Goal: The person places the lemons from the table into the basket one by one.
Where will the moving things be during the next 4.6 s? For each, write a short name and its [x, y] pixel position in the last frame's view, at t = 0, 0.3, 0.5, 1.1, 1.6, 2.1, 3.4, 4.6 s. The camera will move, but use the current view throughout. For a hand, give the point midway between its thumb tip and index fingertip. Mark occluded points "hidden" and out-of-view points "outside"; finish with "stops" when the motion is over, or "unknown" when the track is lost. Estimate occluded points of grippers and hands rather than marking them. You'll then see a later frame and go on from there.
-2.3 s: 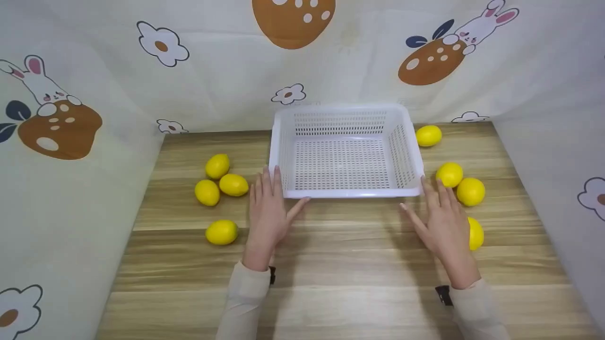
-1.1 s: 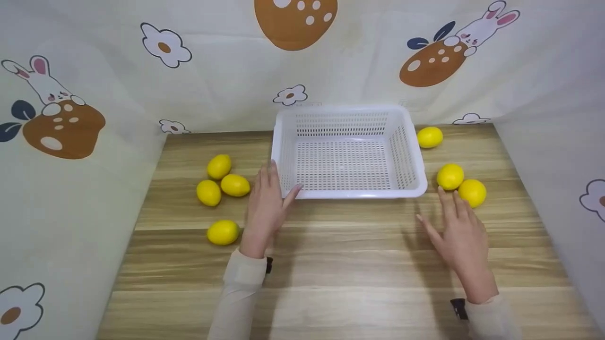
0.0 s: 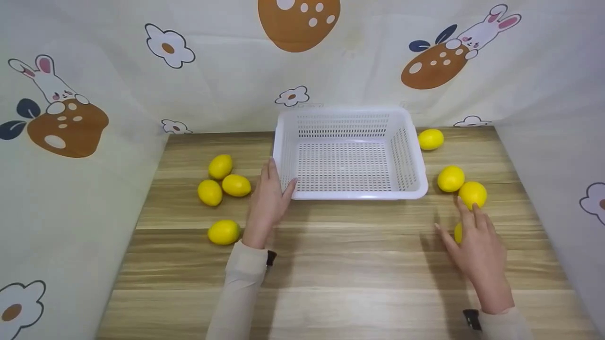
right hand: [444, 215] [449, 217] [451, 218] [459, 222] [463, 224] [466, 227] [456, 233] [455, 232]

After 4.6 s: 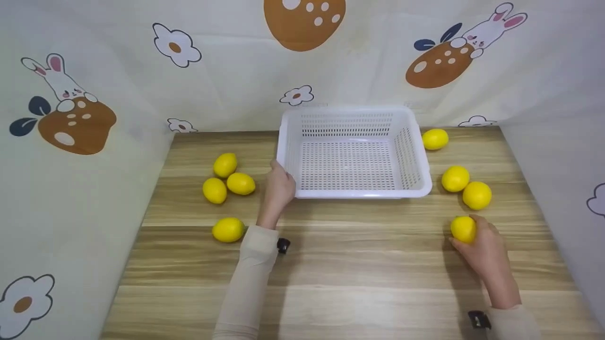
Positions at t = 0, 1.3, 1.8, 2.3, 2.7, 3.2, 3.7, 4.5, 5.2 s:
yellow lemon: [464, 230] [461, 222] [461, 218] [462, 214] [460, 210] [458, 206] [453, 197] [441, 184] [434, 175]
right hand: [459, 231] [453, 223] [455, 219] [455, 215] [453, 211] [451, 205] [446, 198] [433, 184] [424, 176]

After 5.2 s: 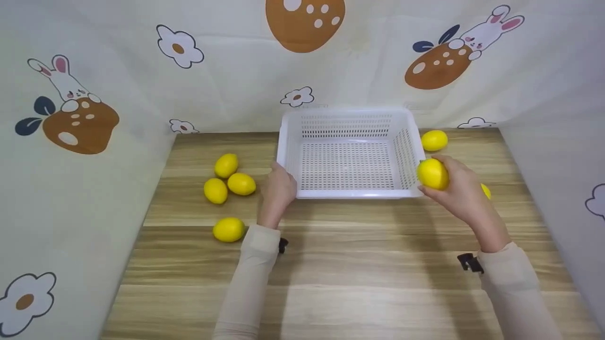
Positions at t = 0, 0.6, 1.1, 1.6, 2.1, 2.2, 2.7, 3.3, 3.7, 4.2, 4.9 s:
yellow lemon: [432, 174] [428, 165] [423, 160] [423, 155] [421, 150] [420, 150] [415, 148] [403, 144] [400, 141] [399, 136] [391, 135]
right hand: [423, 175] [418, 167] [415, 162] [412, 157] [408, 153] [407, 152] [402, 149] [395, 145] [390, 142] [388, 138] [384, 136]

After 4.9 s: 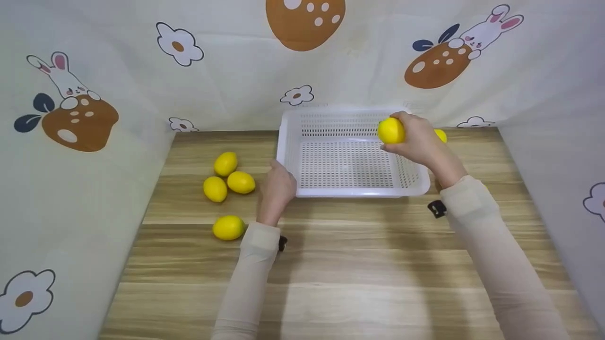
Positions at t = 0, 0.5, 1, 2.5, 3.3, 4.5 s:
yellow lemon: [390, 131] [360, 147] stops
right hand: [383, 135] [382, 136] [388, 140] [403, 152] [410, 164] [421, 177]

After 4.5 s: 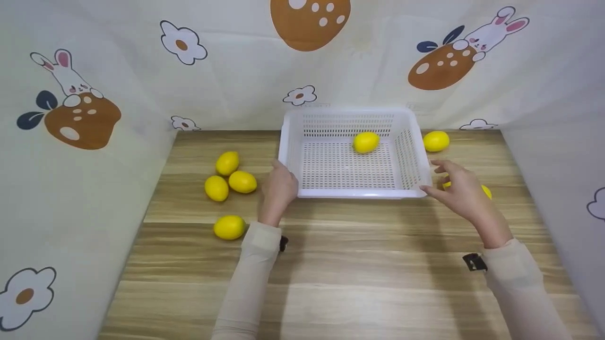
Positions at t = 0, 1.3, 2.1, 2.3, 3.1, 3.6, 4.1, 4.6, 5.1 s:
right hand: [423, 178] [437, 190] [450, 196] [453, 198] [463, 203] [469, 203] [476, 200] stops

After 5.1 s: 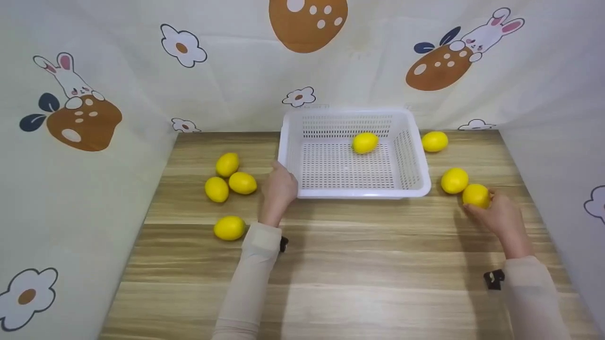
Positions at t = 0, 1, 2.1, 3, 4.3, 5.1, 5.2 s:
yellow lemon: [475, 196] [473, 195] [477, 195] [485, 193] [480, 187] [473, 183] [472, 183]
right hand: [476, 200] [468, 194] [470, 197] [479, 194] [472, 187] [467, 183] [466, 183]

